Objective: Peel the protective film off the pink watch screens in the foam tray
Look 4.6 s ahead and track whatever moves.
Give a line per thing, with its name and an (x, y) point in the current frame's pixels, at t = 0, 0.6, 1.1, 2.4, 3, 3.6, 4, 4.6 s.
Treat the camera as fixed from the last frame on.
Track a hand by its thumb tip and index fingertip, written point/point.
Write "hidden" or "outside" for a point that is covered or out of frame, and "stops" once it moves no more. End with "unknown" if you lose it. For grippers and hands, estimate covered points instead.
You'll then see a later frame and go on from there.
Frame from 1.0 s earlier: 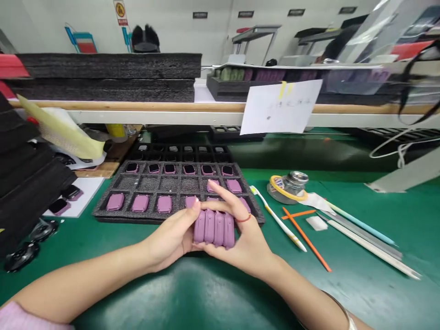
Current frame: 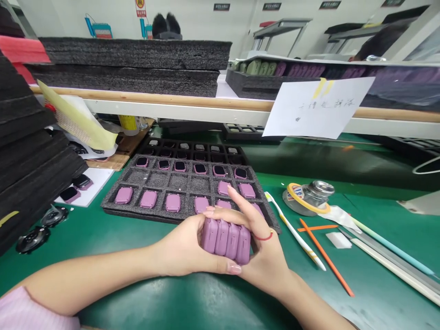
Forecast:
pink smartwatch body: (243, 246) (242, 245) (235, 241) (247, 242) (241, 245) (230, 243) (236, 249) (238, 244)
pink smartwatch body: (232, 242) (231, 242) (224, 239) (236, 237) (230, 241) (220, 239) (226, 246) (228, 243)
pink smartwatch body: (221, 238) (220, 238) (213, 236) (225, 233) (219, 232) (209, 235) (214, 244) (218, 242)
pink smartwatch body: (210, 236) (208, 235) (202, 235) (213, 230) (209, 228) (200, 231) (202, 243) (206, 246)
left hand: (247, 274)/(250, 235) (247, 279)/(246, 243) (248, 270)/(239, 234) (240, 260)/(244, 239) (238, 244)/(230, 238) (242, 271)/(237, 238) (239, 271)/(238, 235) (231, 261)/(240, 228)
right hand: (208, 245)/(219, 195) (206, 252)/(228, 189) (208, 272)/(234, 194) (208, 245)/(241, 184) (208, 244)/(226, 194) (203, 261)/(228, 199) (253, 202)/(231, 181) (198, 260)/(215, 189)

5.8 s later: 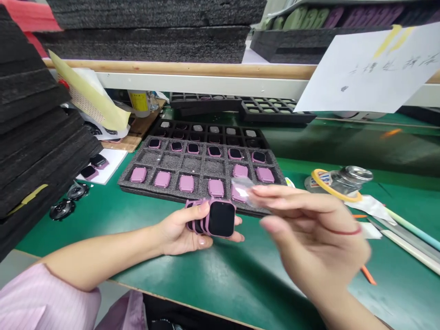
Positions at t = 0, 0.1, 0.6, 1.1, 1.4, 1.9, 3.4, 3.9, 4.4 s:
pink smartwatch body: (221, 218) (221, 219) (221, 220) (220, 219) (220, 215) (217, 221) (208, 167) stops
left hand: (210, 203)/(233, 209) (206, 203)/(235, 211) (203, 204)/(235, 220) (206, 207)/(229, 210) (210, 208)/(229, 208) (203, 200)/(235, 226) (208, 192)/(223, 211) (205, 191)/(224, 212) (204, 192)/(224, 211)
right hand: (248, 217)/(259, 201) (219, 238)/(232, 195) (215, 237)/(223, 191) (259, 261)/(236, 236) (220, 242)/(213, 217) (213, 235)/(216, 202) (241, 201)/(243, 203) (205, 236)/(210, 197) (242, 247)/(212, 233)

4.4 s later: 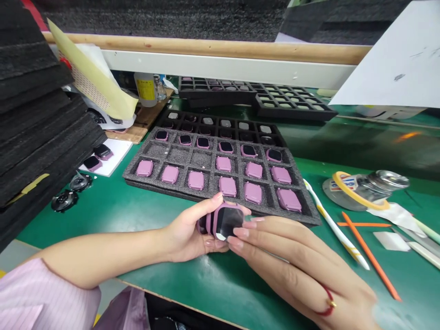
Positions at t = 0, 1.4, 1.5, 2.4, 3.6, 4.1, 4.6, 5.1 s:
pink smartwatch body: (228, 222) (227, 167) (209, 157) (198, 157) stops
pink smartwatch body: (212, 222) (211, 217) (215, 225) (227, 219) (228, 223) (228, 222) (227, 226) (226, 167)
pink smartwatch body: (202, 224) (200, 215) (204, 223) (207, 223) (209, 225) (207, 226) (206, 224) (214, 229)
left hand: (223, 192)/(243, 215) (227, 197)/(224, 208) (228, 200)/(226, 219) (221, 186)/(236, 217) (219, 188)/(248, 220) (222, 187)/(244, 229) (221, 186)/(242, 226) (233, 195)/(235, 225)
right hand: (269, 260)/(237, 244) (220, 178)/(222, 163) (206, 165)/(207, 152) (236, 218)/(238, 222) (247, 231)/(266, 188) (247, 255)/(231, 241) (222, 241)/(230, 208) (217, 177)/(220, 163)

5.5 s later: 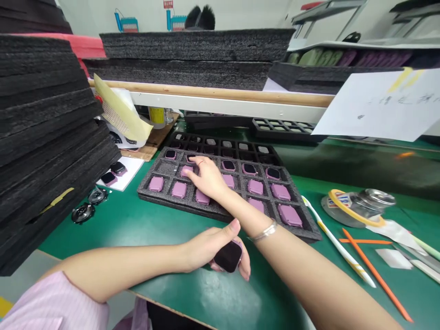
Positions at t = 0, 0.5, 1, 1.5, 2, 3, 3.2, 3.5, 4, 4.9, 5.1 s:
pink smartwatch body: (228, 256) (231, 224) (237, 225) (237, 226) (237, 226) (237, 229) (237, 228) (238, 209) (168, 165) hidden hidden
pink smartwatch body: (210, 161) (210, 161) (210, 161) (210, 161) (210, 161) (210, 161) (210, 161) (210, 161) (210, 161) (209, 157) (218, 149)
left hand: (239, 212)/(246, 272) (228, 194)/(242, 222) (230, 197)/(250, 223) (229, 197)/(252, 226) (231, 197)/(249, 227) (228, 195)/(243, 223) (227, 194)/(242, 221) (237, 192)/(230, 204) (168, 160)/(169, 157) (211, 156)/(207, 153) (221, 153)/(215, 152)
right hand: (186, 170)/(188, 160) (227, 242)/(235, 230) (267, 217)/(272, 211) (226, 244)/(233, 210) (262, 235)/(257, 228) (230, 241)/(236, 214) (231, 240)/(236, 213) (229, 234)/(234, 195) (246, 214)/(241, 210) (243, 163)/(242, 158) (239, 165)/(239, 160)

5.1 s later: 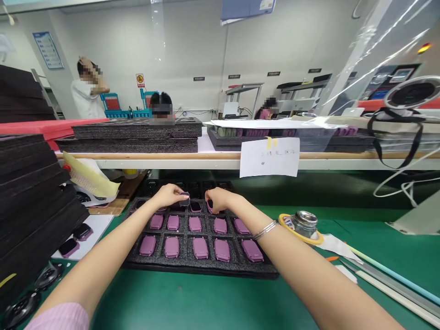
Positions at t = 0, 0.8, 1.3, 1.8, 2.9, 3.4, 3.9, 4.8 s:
pink smartwatch body: (183, 198) (179, 240) (179, 284) (193, 291) (191, 296) (189, 302) (191, 318) (193, 295)
pink smartwatch body: (195, 207) (186, 230) (190, 280) (205, 292) (202, 298) (200, 300) (206, 312) (205, 296)
pink smartwatch body: (210, 205) (219, 223) (197, 282) (213, 295) (210, 302) (207, 300) (213, 311) (213, 299)
pink smartwatch body: hidden (227, 220) (208, 282) (227, 298) (225, 307) (223, 304) (227, 313) (228, 302)
left hand: (188, 200)/(184, 199) (200, 236)/(195, 239) (202, 261)/(213, 268) (201, 265)/(220, 285) outside/(223, 301) outside/(220, 286) outside/(228, 300) outside/(226, 291)
right hand: (206, 208)/(206, 202) (218, 231)/(220, 210) (197, 295)/(186, 252) (194, 310)/(202, 251) (195, 313)/(202, 251) outside/(206, 251) outside/(197, 243) (193, 317)/(209, 237)

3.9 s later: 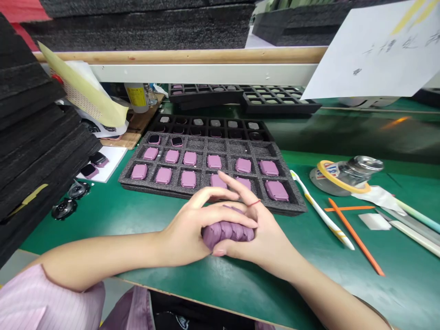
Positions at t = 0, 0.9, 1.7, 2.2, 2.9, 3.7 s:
pink smartwatch body: (212, 235) (215, 217) (213, 214) (205, 217) (205, 229) (214, 217)
pink smartwatch body: (226, 231) (228, 219) (223, 218) (214, 220) (216, 229) (225, 220)
pink smartwatch body: (237, 232) (240, 223) (235, 224) (225, 223) (228, 229) (238, 224)
pink smartwatch body: (247, 234) (252, 226) (246, 228) (237, 227) (240, 231) (250, 228)
left hand: (246, 254)/(255, 224) (256, 262)/(251, 217) (242, 227)/(234, 212) (252, 250)/(244, 222) (241, 254)/(240, 215) (247, 274)/(219, 171)
right hand: (210, 251)/(218, 173) (211, 233)/(245, 163) (211, 228)/(235, 174) (207, 232)/(227, 179) (250, 195)/(223, 174) (210, 231)/(247, 164)

